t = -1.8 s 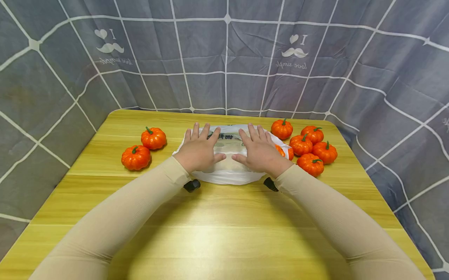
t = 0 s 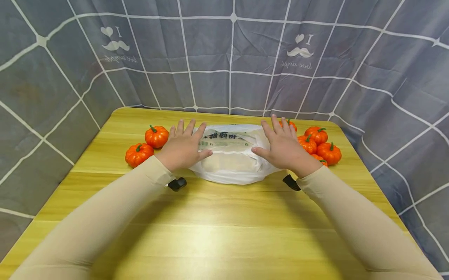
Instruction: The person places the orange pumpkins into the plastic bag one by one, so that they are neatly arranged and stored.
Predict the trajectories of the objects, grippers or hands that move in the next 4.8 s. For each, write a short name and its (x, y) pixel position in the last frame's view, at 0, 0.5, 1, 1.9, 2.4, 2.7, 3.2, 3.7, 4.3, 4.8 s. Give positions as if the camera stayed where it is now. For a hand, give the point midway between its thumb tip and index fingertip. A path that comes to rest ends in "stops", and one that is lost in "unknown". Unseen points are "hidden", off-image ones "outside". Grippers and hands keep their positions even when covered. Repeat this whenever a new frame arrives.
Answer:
small orange pumpkin: (319, 162) (319, 162) (319, 162) (313, 164) (314, 147) (306, 130) (245, 130) (217, 139) (211, 144) (211, 145)
right hand: (257, 135) (302, 136) (314, 155) (311, 165) (312, 148) (301, 131) (243, 131) (214, 139) (209, 144) (209, 146)

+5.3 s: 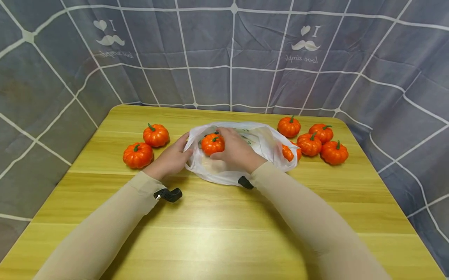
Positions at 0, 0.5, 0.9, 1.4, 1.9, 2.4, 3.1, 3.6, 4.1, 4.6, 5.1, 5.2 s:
small orange pumpkin: (290, 152) (290, 152) (290, 152) (290, 152) (290, 150) (290, 152) (291, 153) (291, 153) (299, 141) (299, 110) (245, 124) (240, 128)
right hand: (211, 141) (252, 108) (294, 111) (291, 133) (284, 146) (281, 150) (284, 152) (284, 152) (295, 140) (292, 110) (240, 124) (236, 128)

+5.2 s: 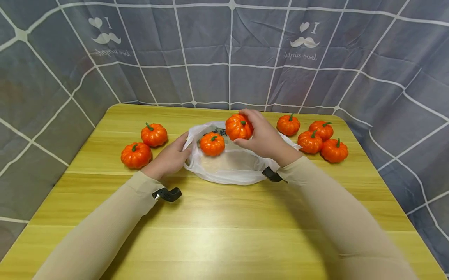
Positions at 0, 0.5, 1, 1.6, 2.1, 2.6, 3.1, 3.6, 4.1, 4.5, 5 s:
small orange pumpkin: (239, 127) (237, 140) stops
right hand: (235, 127) (233, 139) (233, 143) (233, 143) (233, 143) (234, 143) stops

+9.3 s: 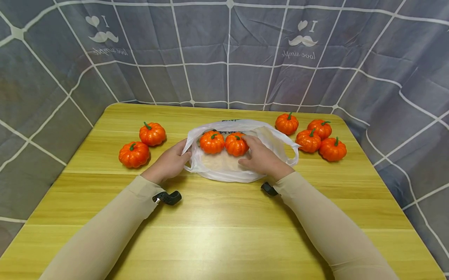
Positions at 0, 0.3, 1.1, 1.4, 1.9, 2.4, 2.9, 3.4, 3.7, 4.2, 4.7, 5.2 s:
small orange pumpkin: (308, 141) (308, 141) (308, 141) (308, 141) (308, 141) (308, 141) (308, 141) (308, 141) (308, 141) (303, 140) (310, 124) (294, 120)

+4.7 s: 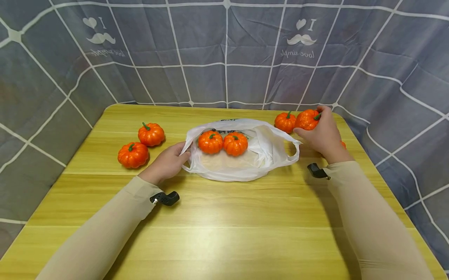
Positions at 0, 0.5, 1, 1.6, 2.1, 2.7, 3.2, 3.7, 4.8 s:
small orange pumpkin: (308, 121) (290, 116) (254, 142) (256, 142) stops
right hand: (304, 117) (284, 114) (250, 143) (253, 144) (253, 142) (255, 139) (256, 138) (256, 138) (288, 101)

